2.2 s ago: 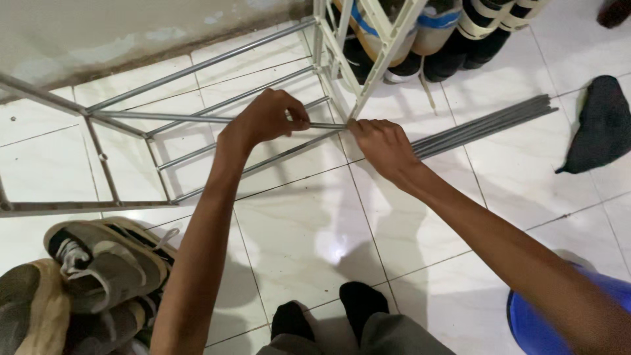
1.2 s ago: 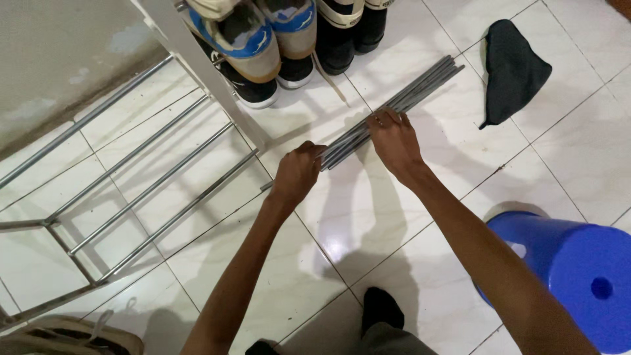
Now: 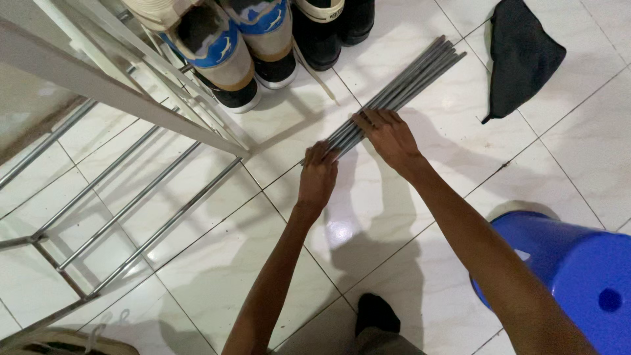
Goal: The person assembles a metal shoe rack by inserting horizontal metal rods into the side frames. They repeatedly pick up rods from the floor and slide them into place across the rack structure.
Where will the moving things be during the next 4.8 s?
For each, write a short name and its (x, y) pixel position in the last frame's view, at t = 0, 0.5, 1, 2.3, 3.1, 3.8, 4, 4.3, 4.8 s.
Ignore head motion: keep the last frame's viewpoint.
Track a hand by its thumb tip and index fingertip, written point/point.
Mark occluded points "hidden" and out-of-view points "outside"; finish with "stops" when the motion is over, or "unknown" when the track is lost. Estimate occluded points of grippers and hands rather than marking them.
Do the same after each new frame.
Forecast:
gray metal rod: (32, 158) (32, 158) (32, 158) (32, 158) (41, 145) (50, 142) (46, 144) (52, 143) (44, 146)
left hand: (334, 164)/(338, 147) (326, 168)/(328, 146) (306, 159)/(304, 155) outside outside outside outside outside outside
right hand: (375, 131)/(359, 115) (359, 139)/(341, 121) (333, 147)/(336, 145) (17, 229)/(20, 218) outside outside outside outside outside

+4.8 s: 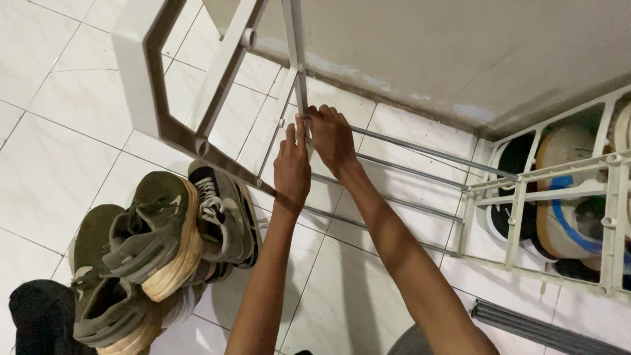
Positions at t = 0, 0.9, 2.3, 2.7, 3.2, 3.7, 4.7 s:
left hand: (295, 157)/(295, 115) (293, 158)/(294, 114) (290, 153)/(299, 117) (290, 158)/(298, 116) (291, 156)/(299, 116) (292, 158)/(300, 116) (322, 151)/(328, 123)
right hand: (306, 122)/(308, 120) (305, 120)/(311, 115) (307, 119)/(320, 124) (306, 116)/(323, 125) (323, 125)/(345, 128) (324, 125)/(336, 129) (379, 145)/(390, 136)

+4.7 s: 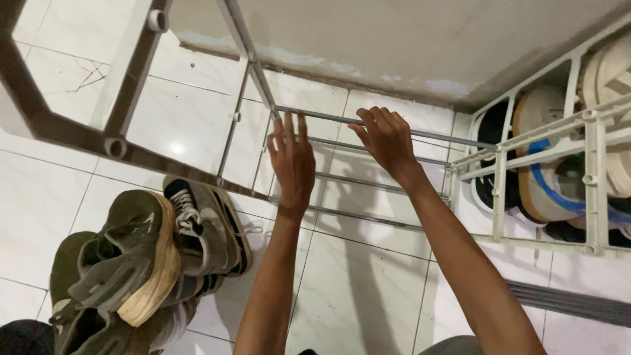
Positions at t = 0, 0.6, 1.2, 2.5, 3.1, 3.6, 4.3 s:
left hand: (295, 140)/(295, 110) (360, 129)/(368, 123) (365, 124)/(369, 121) (272, 131)/(270, 104) (265, 147)/(258, 101) (261, 140)/(259, 99) (311, 122)/(314, 102)
right hand: (350, 125)/(360, 115) (374, 128)/(378, 126) (372, 125)/(378, 122) (290, 114)/(288, 101) (287, 108)/(273, 97) (287, 112)/(271, 99) (323, 108)/(332, 109)

